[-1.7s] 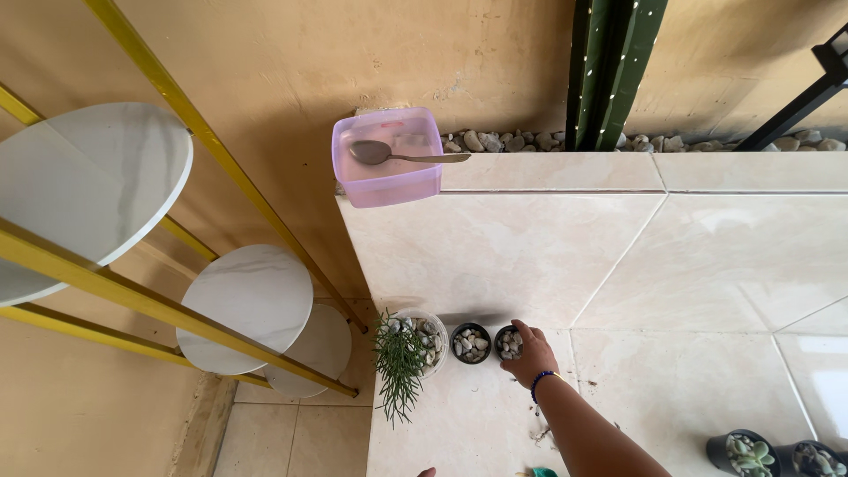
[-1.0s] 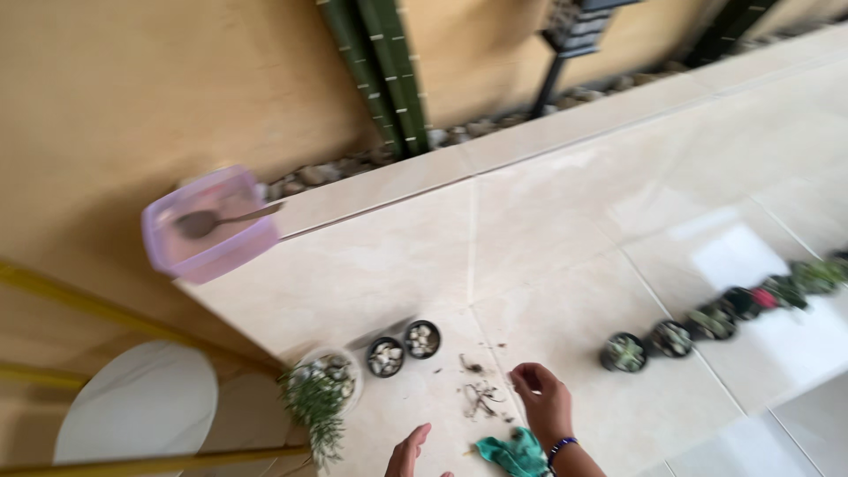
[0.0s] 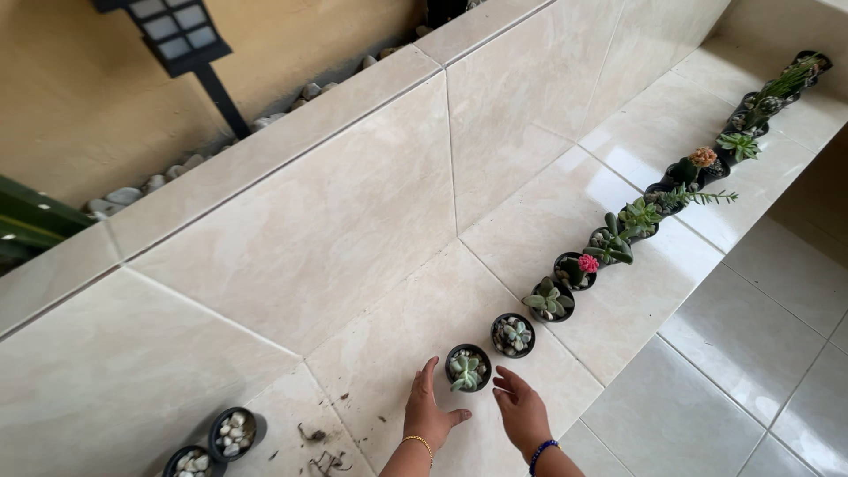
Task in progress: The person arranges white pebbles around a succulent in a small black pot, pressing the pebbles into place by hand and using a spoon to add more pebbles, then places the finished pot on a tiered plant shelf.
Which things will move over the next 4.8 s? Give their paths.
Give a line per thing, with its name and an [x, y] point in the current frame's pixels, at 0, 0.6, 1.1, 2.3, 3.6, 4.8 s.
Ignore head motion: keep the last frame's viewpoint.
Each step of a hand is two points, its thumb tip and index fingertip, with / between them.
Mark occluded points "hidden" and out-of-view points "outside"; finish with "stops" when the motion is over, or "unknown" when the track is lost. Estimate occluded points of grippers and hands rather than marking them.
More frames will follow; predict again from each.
black pot with plump pale green succulent: [466, 368] [457, 370] [328, 447] hidden hidden hidden
left hand: [470, 416]/[436, 356] [476, 396]/[442, 349] outside/[320, 383] unknown
right hand: [496, 391]/[498, 368] [486, 391]/[483, 368] outside/[363, 374] unknown

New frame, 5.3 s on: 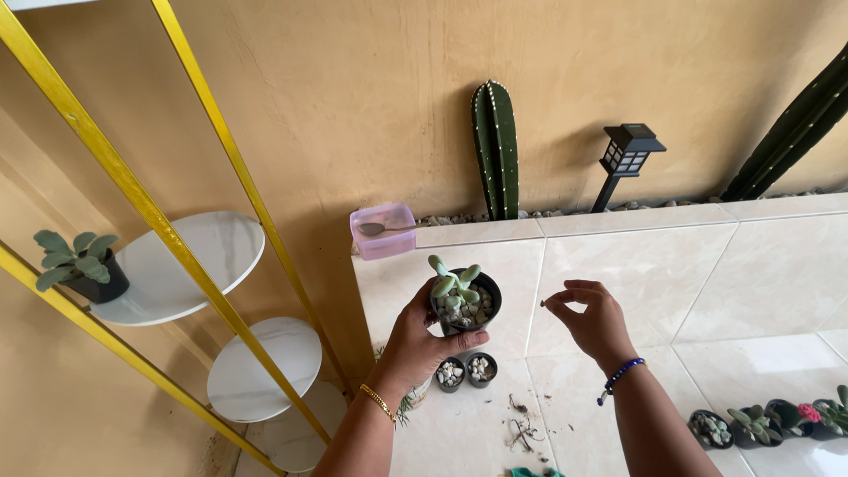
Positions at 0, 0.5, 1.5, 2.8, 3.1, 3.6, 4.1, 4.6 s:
black pot with plump pale green succulent: [465, 301] [468, 314] [476, 416] [311, 253] [309, 251] [328, 255] [346, 253] [351, 262]
metal spoon: [387, 229] [387, 229] [387, 229] [412, 232] [422, 217] [433, 189] [397, 161] [382, 162]
left hand: [486, 338]/[467, 284] [494, 349]/[463, 293] outside/[468, 395] [330, 270]/[306, 242] [330, 265]/[305, 237] [351, 269]/[323, 244] [369, 269]/[342, 242] [372, 281]/[347, 247]
right hand: [550, 305]/[553, 304] [515, 339]/[513, 296] [512, 459]/[482, 368] [445, 220]/[442, 222] [451, 197]/[448, 202] [488, 171]/[477, 176] [465, 106]/[452, 120] [434, 100]/[424, 122]

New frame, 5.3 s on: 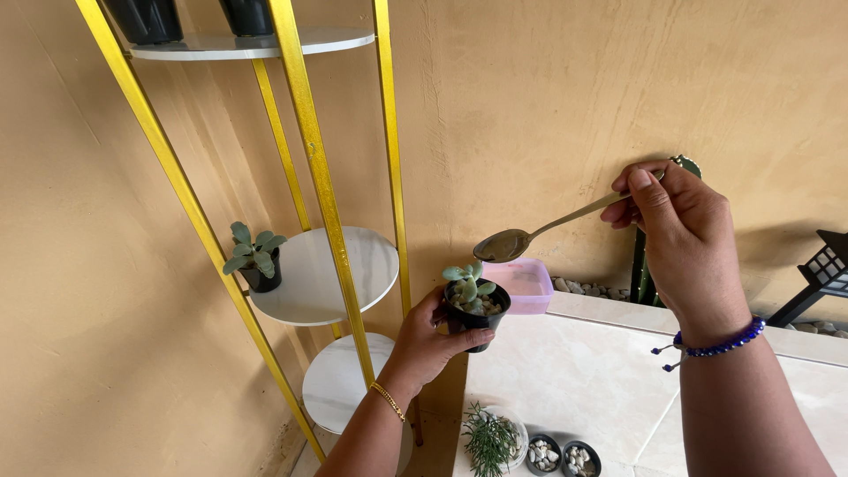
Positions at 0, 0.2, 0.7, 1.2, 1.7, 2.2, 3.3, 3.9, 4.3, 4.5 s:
black pot with plump pale green succulent: [473, 307] [475, 306] [472, 301] [470, 299] [465, 295] [462, 291] [477, 300] stops
metal spoon: [553, 224] [553, 223] [559, 227] [560, 226] [560, 250] [546, 276] [563, 225] [552, 224] [561, 223] [559, 227]
left hand: [491, 336]/[472, 289] [488, 336]/[473, 287] [484, 332]/[470, 280] [482, 331]/[469, 279] [479, 327]/[465, 279] [476, 319]/[459, 272] [487, 328]/[473, 279] [487, 335]/[473, 283] stops
right hand: [639, 174]/[617, 190] [639, 171]/[616, 188] [647, 177]/[623, 191] [654, 180]/[633, 189] [618, 228]/[604, 234] [578, 256]/[573, 261] [654, 177]/[630, 190] [633, 167]/[611, 184] [640, 169]/[618, 187] [635, 172]/[614, 191]

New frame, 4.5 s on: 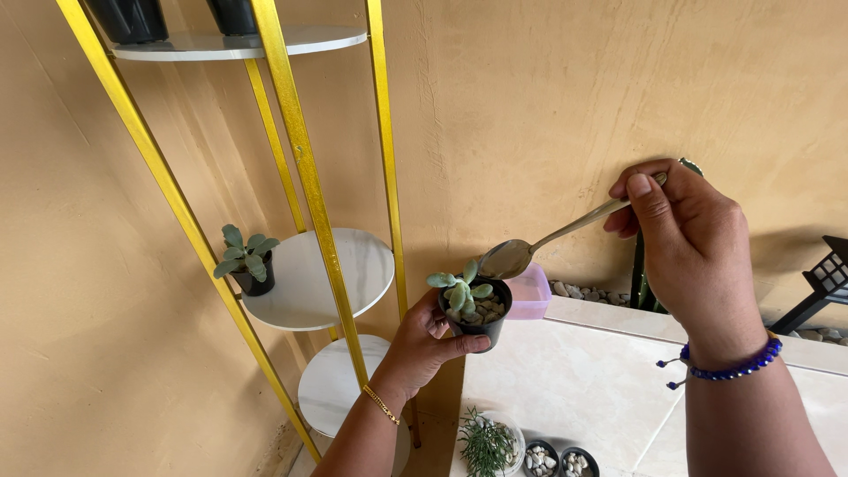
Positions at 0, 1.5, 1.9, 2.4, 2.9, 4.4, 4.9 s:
black pot with plump pale green succulent: [474, 306] [474, 301] [470, 298] [467, 296] [461, 292] [463, 299] [465, 298]
metal spoon: [559, 233] [571, 227] [550, 275] [541, 289] [565, 267] [528, 231] [537, 231]
left hand: [483, 343]/[470, 287] [484, 343]/[470, 281] [487, 331]/[468, 279] [484, 328]/[465, 279] [478, 322]/[459, 282] stops
right hand: [640, 177]/[617, 196] [672, 187]/[646, 197] [594, 262]/[584, 265] [572, 281]/[565, 284] [626, 259]/[609, 261] [597, 191]/[582, 201] [613, 195]/[597, 204]

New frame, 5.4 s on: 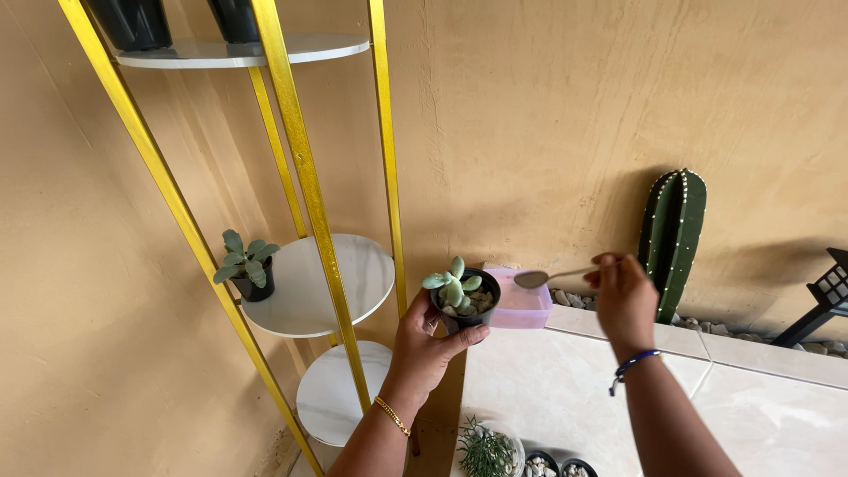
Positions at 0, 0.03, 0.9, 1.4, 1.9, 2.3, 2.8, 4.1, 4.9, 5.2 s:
black pot with plump pale green succulent: [464, 298] [466, 299] [472, 307] [464, 364] [292, 405] [197, 389] [270, 335] [302, 294] [307, 287] [307, 289]
metal spoon: [559, 274] [557, 278] [537, 303] [519, 296] stops
left hand: [487, 330]/[463, 285] [488, 331]/[464, 285] [499, 329]/[467, 291] [492, 358]/[454, 321] [371, 394]/[326, 340] [248, 423]/[220, 337] [272, 382]/[268, 328] [351, 320]/[354, 280] [356, 313]/[363, 280] [358, 315]/[364, 281]
right hand: [607, 259]/[597, 265] [600, 263]/[591, 267] [575, 311]/[574, 307] [474, 386]/[485, 320] [352, 405]/[370, 337] [279, 391]/[307, 345] [329, 352]/[355, 306] [412, 305]/[404, 299] [415, 306]/[407, 301] [416, 307]/[411, 301]

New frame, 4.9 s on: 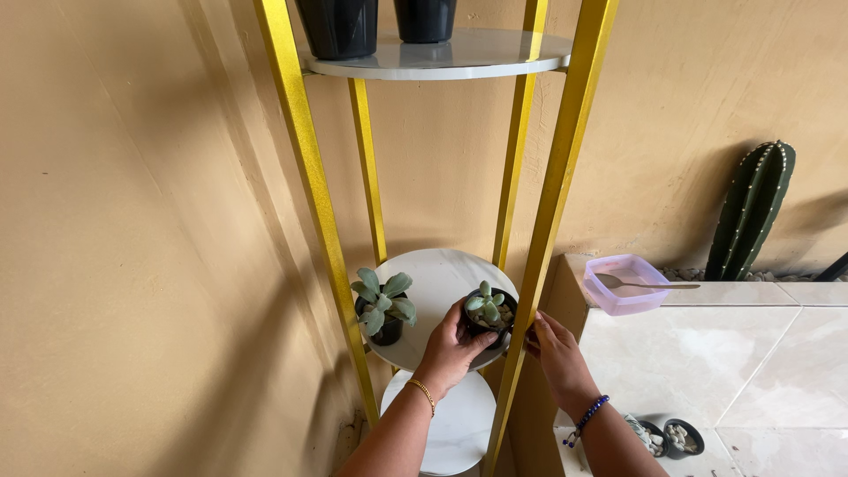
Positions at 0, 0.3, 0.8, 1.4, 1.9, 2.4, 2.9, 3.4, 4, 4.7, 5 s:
left hand: [496, 335]/[482, 299] [500, 337]/[485, 300] [478, 344]/[453, 305] [532, 419]/[549, 379] outside outside outside outside outside outside outside
right hand: [538, 316]/[517, 313] [542, 316]/[523, 312] [551, 323]/[534, 318] [598, 409]/[587, 371] outside outside outside outside outside outside outside

